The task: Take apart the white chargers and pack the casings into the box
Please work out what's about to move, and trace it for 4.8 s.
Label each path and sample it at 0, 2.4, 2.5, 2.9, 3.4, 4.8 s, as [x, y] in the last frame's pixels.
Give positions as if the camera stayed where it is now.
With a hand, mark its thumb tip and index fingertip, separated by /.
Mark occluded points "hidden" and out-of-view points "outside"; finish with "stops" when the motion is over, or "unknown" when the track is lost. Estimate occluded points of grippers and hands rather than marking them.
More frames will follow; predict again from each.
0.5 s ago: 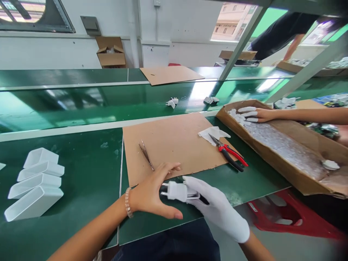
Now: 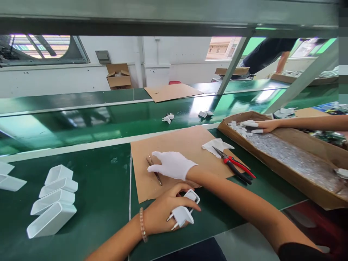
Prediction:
black tweezers: [154, 170] hidden [229, 195] [234, 212] [237, 210] [226, 207]
left hand: [191, 226]/[200, 213] [188, 211]/[190, 204] [187, 212]/[189, 204] stops

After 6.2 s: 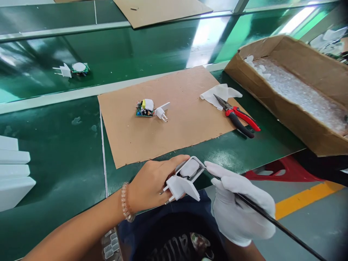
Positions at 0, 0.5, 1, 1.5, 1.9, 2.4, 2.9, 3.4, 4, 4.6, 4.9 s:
white charger with loose plug cap: [186, 178] [186, 178] [187, 177] [187, 176] [186, 175] [184, 181] hidden hidden [16, 40] hidden hidden
black tweezers: [256, 208] [251, 211] [248, 213] [270, 206] [237, 200] [239, 198] [263, 182] [216, 176] [186, 188] stops
circuit board with white plug: [150, 109] [150, 109] [150, 109] [150, 109] [150, 109] [150, 109] [150, 109] [150, 109] [150, 109] [175, 97] [166, 105]
white charger casing: [8, 144] [8, 144] [8, 144] [8, 144] [8, 144] [8, 144] [8, 144] [8, 144] [8, 144] [15, 132] [138, 130]
left hand: [185, 187]/[190, 161] [186, 189]/[191, 163] [187, 188]/[192, 162] [186, 188]/[192, 165] [185, 186]/[191, 164] [194, 188]/[191, 172] [128, 124]/[145, 143] [114, 116]/[140, 136] [98, 71]/[87, 68] [5, 124]/outside [127, 136]/[137, 121]

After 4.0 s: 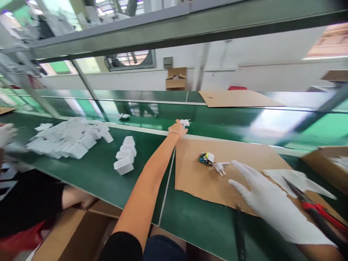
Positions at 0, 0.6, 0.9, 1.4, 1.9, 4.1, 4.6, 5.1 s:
white charger with loose plug cap: [184, 123] [176, 123] stops
circuit board with white plug: [211, 161] [237, 160] [227, 162] [223, 162] [224, 172] hidden hidden [205, 186]
white charger casing: [129, 141] [135, 140] [195, 170] [196, 171] [199, 178] [204, 189] [203, 191] [202, 188]
left hand: [187, 128]/[181, 125] [142, 137]/[140, 133] [194, 169]/[202, 164] [206, 180]/[199, 166] [204, 188]/[206, 169] [201, 176]/[206, 173] [203, 182]/[206, 174] [209, 188]/[204, 172]
right hand: [233, 180]/[233, 163] [242, 159]/[229, 162] [238, 155]/[233, 153] [226, 167]/[230, 163] [229, 183]/[229, 161] unknown

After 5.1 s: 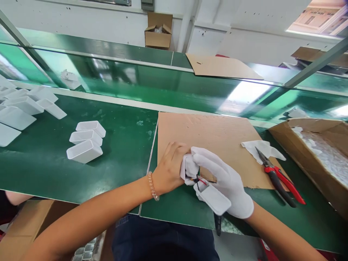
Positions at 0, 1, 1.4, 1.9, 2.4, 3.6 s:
black tweezers: [218, 221] [218, 221] [218, 221] [218, 221] [213, 202] [283, 245]
circuit board with white plug: [196, 174] [274, 228] [244, 212] [201, 182] [197, 175] [210, 186]
white charger casing: [188, 168] [260, 217] [238, 202] [198, 181] [197, 180] [213, 191]
left hand: [198, 171]/[195, 154] [198, 178]/[207, 162] [212, 218]/[223, 175] [213, 190]/[209, 179] [201, 159]/[203, 168] [213, 187]/[208, 164]
right hand: [196, 175]/[192, 156] [251, 223]/[263, 211] [229, 210]/[240, 178] [220, 186]/[230, 172] [214, 204]/[215, 202] [249, 224]/[263, 223]

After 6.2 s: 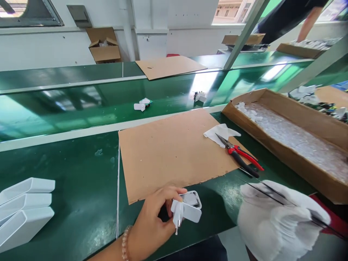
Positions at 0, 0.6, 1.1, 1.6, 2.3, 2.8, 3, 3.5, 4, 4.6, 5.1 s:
black tweezers: hidden [198, 102] [197, 94] [264, 229] [254, 250] [248, 242] [245, 238] [240, 211] [239, 207] [236, 201] [233, 200]
circuit board with white plug: [186, 207] [184, 213] [184, 201] [191, 205] [193, 208] [193, 206] [193, 206] [191, 203] [196, 205] stops
white charger casing: [189, 202] [185, 206] [185, 195] [190, 200] [191, 203] [192, 202] [191, 201] [191, 199] [195, 201] stops
circuit board with white plug: [200, 96] [191, 97] [178, 100] [164, 133] stops
left hand: [182, 214]/[184, 205] [174, 212]/[193, 205] [174, 208]/[189, 208] [183, 212]/[195, 212] [183, 214]/[194, 211] [183, 213]/[195, 212] [181, 214]/[195, 213] [179, 211]/[190, 213] [180, 212]/[190, 215] [182, 214]/[191, 217] [180, 211]/[191, 216]

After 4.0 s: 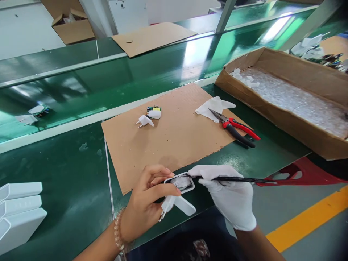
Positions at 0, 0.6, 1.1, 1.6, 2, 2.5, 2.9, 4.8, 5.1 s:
black tweezers: [231, 179] [228, 174] [226, 174] [228, 203] [208, 212] [255, 183] [245, 165] hidden [162, 160]
circuit board with white plug: [179, 188] [177, 191] [178, 191] [177, 190] [171, 192] [178, 195] [137, 170] outside outside
white charger casing: [179, 183] [179, 186] [179, 186] [177, 184] [171, 185] [176, 189] [146, 174] outside outside
white charger casing: [21, 190] [21, 190] [21, 190] [21, 190] [21, 190] [21, 190] [21, 190] [21, 190] [47, 167]
left hand: [172, 193]/[180, 196] [174, 194]/[182, 197] [172, 193]/[182, 196] [172, 197]/[185, 195] [180, 198]/[186, 198] [178, 195]/[179, 181] [143, 159]/[149, 153] [15, 165]/[5, 169] [48, 162]/[46, 162]
right hand: [198, 176]/[204, 178] [201, 175]/[207, 177] [197, 173]/[203, 175] [214, 192]/[209, 187] [188, 197]/[185, 188] [236, 169]/[216, 159] [251, 159]/[219, 156] unknown

